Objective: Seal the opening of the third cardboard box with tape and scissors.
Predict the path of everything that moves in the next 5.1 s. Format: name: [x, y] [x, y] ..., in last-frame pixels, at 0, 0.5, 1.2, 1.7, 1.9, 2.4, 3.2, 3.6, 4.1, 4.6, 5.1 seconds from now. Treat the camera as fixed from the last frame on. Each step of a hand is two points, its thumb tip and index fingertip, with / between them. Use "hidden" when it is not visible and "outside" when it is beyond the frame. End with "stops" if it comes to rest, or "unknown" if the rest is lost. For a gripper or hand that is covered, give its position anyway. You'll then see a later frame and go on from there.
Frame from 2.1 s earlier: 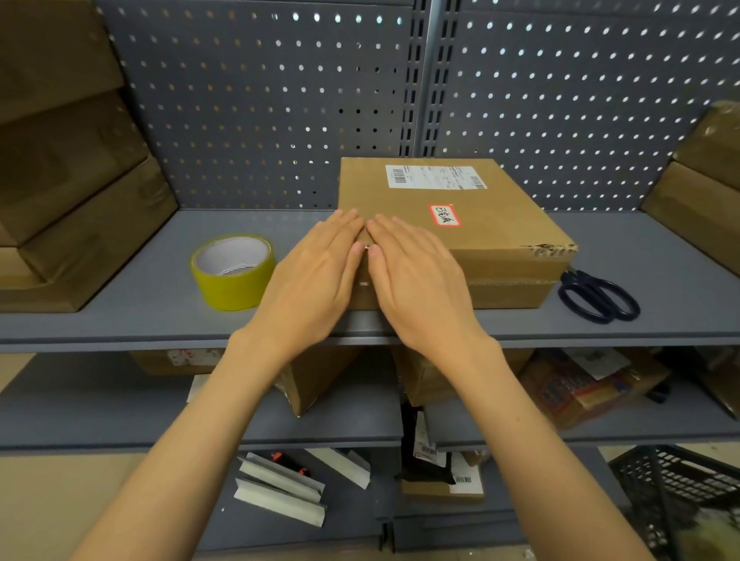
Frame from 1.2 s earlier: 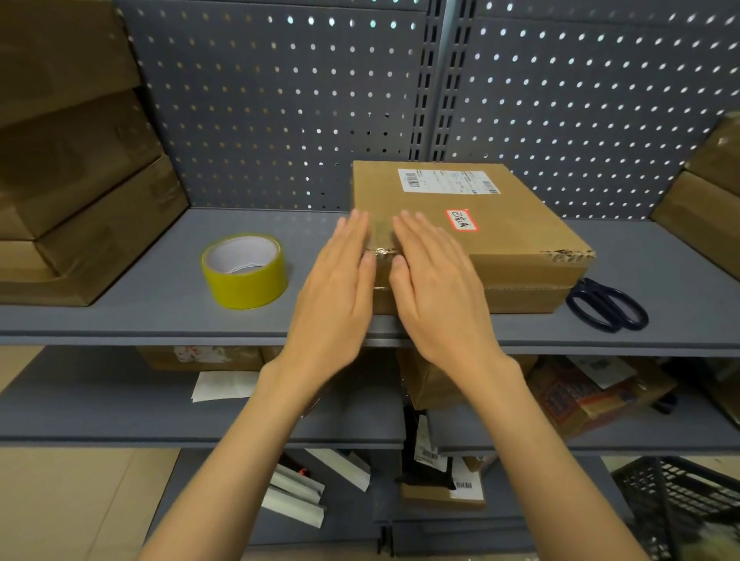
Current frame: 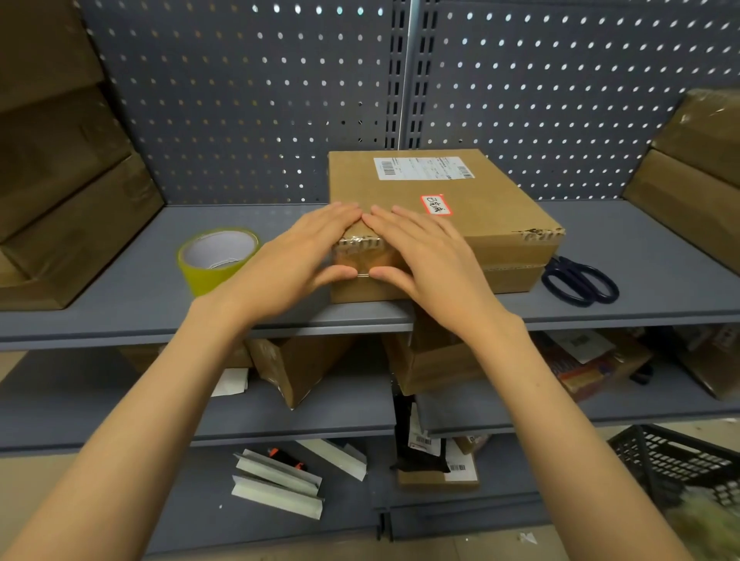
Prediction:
left hand: [360, 270]/[361, 211] [356, 268]/[360, 206] [479, 256]/[488, 207] [530, 242]/[525, 198] [532, 239]/[525, 198] [540, 250]/[530, 200] [531, 241]/[528, 198] [537, 239]/[529, 210] [504, 203]/[486, 193] [296, 225]/[277, 234] [257, 253]/[241, 244]
right hand: [370, 267]/[368, 211] [374, 271]/[361, 203] [514, 229]/[543, 187] [530, 241]/[538, 205] [528, 241]/[535, 207] [538, 234]/[530, 206] [540, 234]/[534, 207] [538, 236]/[532, 216] [553, 206]/[547, 192] [414, 201]/[425, 197] [318, 204]/[329, 204]

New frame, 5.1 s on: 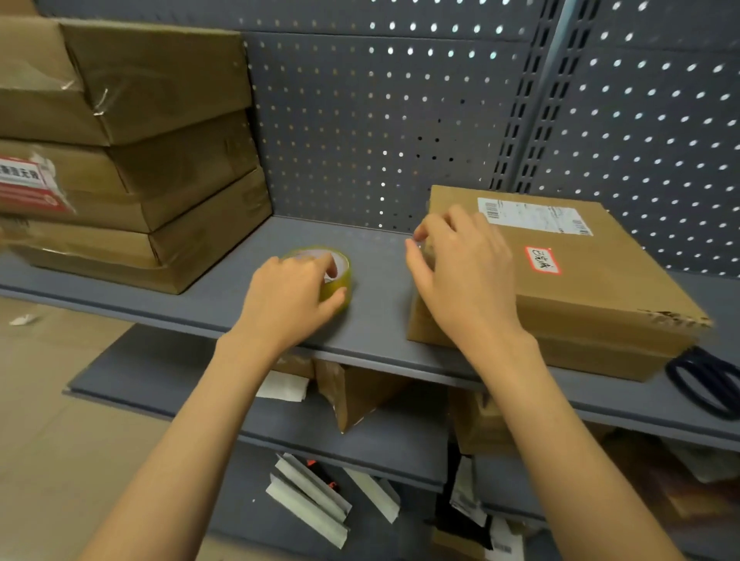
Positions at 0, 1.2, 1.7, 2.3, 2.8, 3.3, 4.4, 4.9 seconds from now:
yellow tape roll: [319, 278] outside outside outside [723, 423] [708, 429] [702, 420] [712, 447]
left hand: [346, 276]/[333, 265] outside outside outside outside [724, 358]/outside [730, 359]/outside outside
right hand: [416, 241]/[427, 243] outside/[729, 186] outside [739, 290]/outside [713, 261]/[712, 264] [643, 253]/[648, 257] [658, 249]/[621, 265] [605, 297]/[582, 257]

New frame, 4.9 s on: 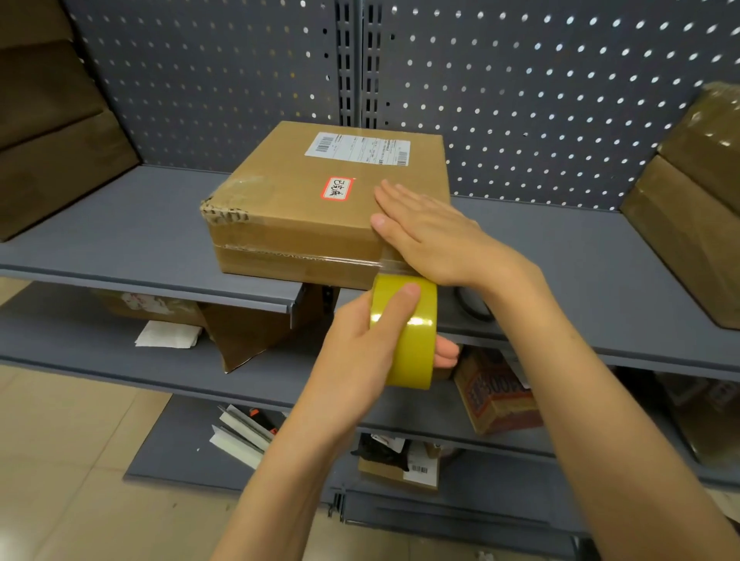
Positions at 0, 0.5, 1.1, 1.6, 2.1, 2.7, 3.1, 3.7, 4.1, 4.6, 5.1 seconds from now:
yellow tape roll: [404, 331] [398, 363] [398, 362] [396, 362] [396, 361] [395, 362] [395, 362] [396, 363] [396, 364] [392, 359] [392, 355]
dark blue-handled scissors: hidden hidden [482, 278] [498, 252] [508, 275] [518, 331] [485, 318] [480, 317] [480, 314] [476, 311] [479, 306]
left hand: [419, 281]/[441, 302] [409, 311]/[429, 329] [410, 307]/[429, 323] [408, 307]/[427, 321] [407, 307]/[428, 321] [406, 309]/[427, 323] [407, 310]/[417, 316] [411, 316]/[388, 276] [408, 315]/[391, 266] [405, 305]/[400, 267] [406, 301]/[406, 265]
right hand: [375, 216]/[375, 182] [376, 208]/[377, 181] [484, 282]/[501, 276] [504, 261]/[512, 262] [473, 294]/[520, 288] [495, 360]/[527, 342] [458, 340]/[489, 328] [458, 340]/[481, 325] [456, 339]/[479, 326] [453, 338]/[477, 323] [457, 333]/[486, 323]

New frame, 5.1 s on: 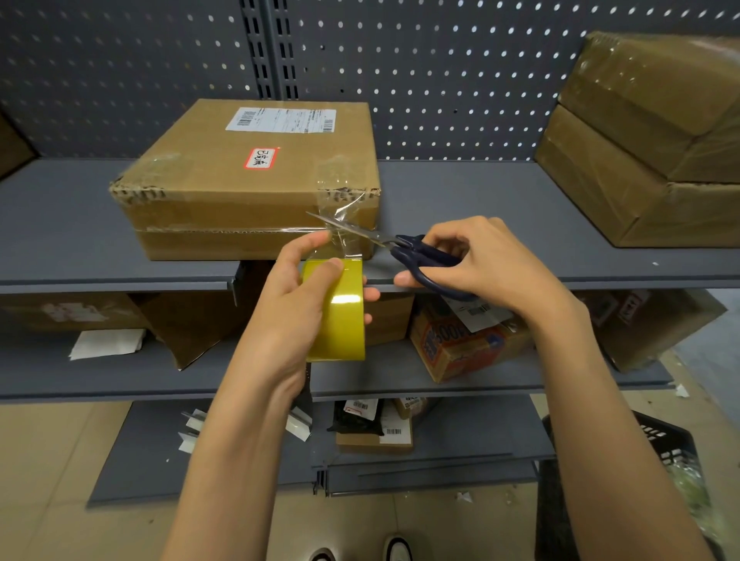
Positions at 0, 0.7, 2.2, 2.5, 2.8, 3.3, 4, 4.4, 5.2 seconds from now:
yellow tape roll: [335, 309] [323, 314] [370, 313] [367, 307] [367, 294] [377, 299] [371, 282] [369, 273] [361, 285]
dark blue-handled scissors: [407, 249] [396, 252] hidden hidden hidden [440, 237] stops
left hand: [341, 254]/[337, 222] [319, 262]/[322, 233] [378, 263]/[392, 235] [380, 264]/[366, 218] [389, 282]/[353, 223] [391, 278]/[400, 268] [376, 233]/[384, 239] [378, 225]/[381, 232] [373, 245]/[377, 243]
right hand: [393, 279]/[421, 269] [384, 283]/[406, 272] [378, 238]/[363, 222] [376, 227]/[369, 233] [368, 212]/[371, 222] [376, 152]/[376, 166] [338, 132]/[348, 141] [337, 154]/[341, 156] [324, 179]/[320, 149]

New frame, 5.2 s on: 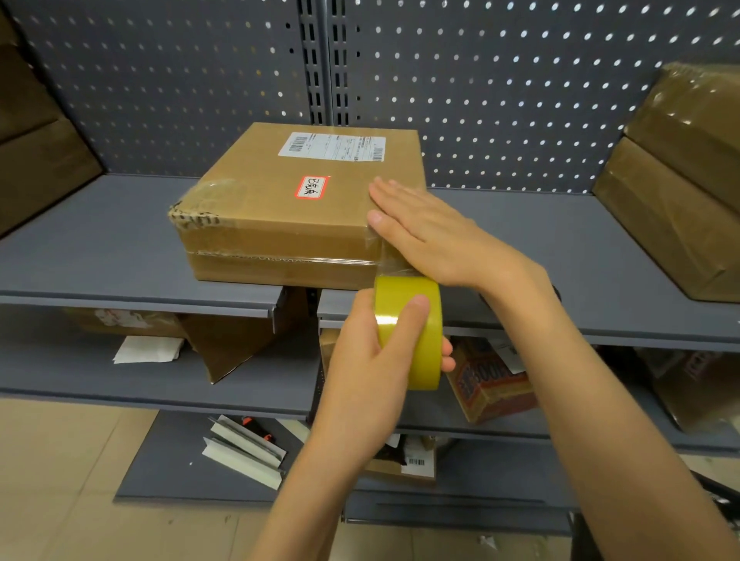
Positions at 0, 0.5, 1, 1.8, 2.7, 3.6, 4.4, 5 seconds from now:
yellow tape roll: [408, 332] [401, 375] [404, 375] [402, 376] [397, 373] stops
dark blue-handled scissors: [496, 284] [496, 284] [496, 284] [496, 284] [490, 269] [502, 275] [478, 327] [479, 327]
left hand: [425, 291]/[429, 287] [420, 324]/[402, 326] [427, 328]/[396, 282] [419, 326]/[397, 281] [414, 318]/[398, 281] [410, 314]/[395, 279] [403, 310]/[392, 279] [400, 311]/[388, 284]
right hand: [374, 213]/[370, 180] [373, 214]/[373, 180] [374, 212]/[372, 180] [374, 210]/[371, 179] [504, 264]/[498, 246] [472, 303]/[513, 272] [465, 358]/[481, 332] [466, 361]/[484, 340]

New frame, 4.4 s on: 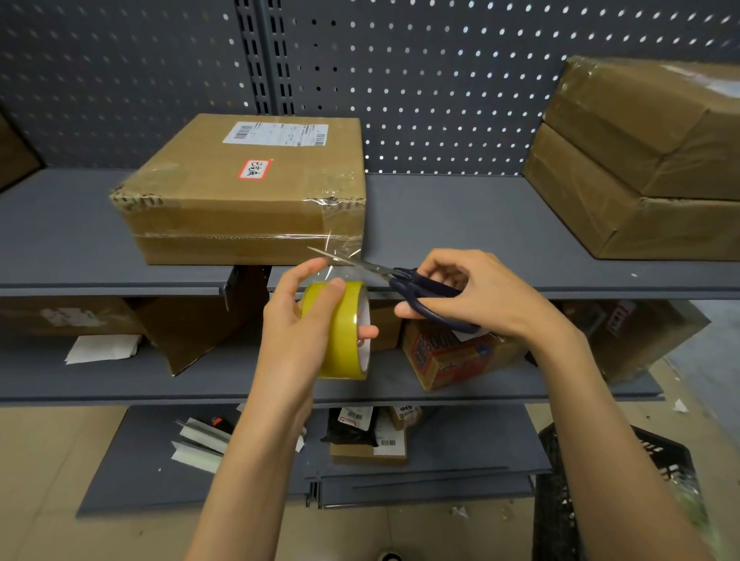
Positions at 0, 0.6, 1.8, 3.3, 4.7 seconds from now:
yellow tape roll: [338, 329] [335, 329] [299, 336] [289, 244] [7, 207]
dark blue-handled scissors: [405, 283] [408, 285] [395, 302] [445, 249] [445, 249]
left hand: [340, 274]/[330, 248] [338, 276]/[327, 253] [308, 280]/[297, 252] [316, 195]/[285, 133] [67, 214]/[38, 198]
right hand: [394, 311]/[413, 293] [398, 316]/[417, 300] [381, 329]/[406, 302] [440, 192]/[452, 188] [146, 131]/[174, 122]

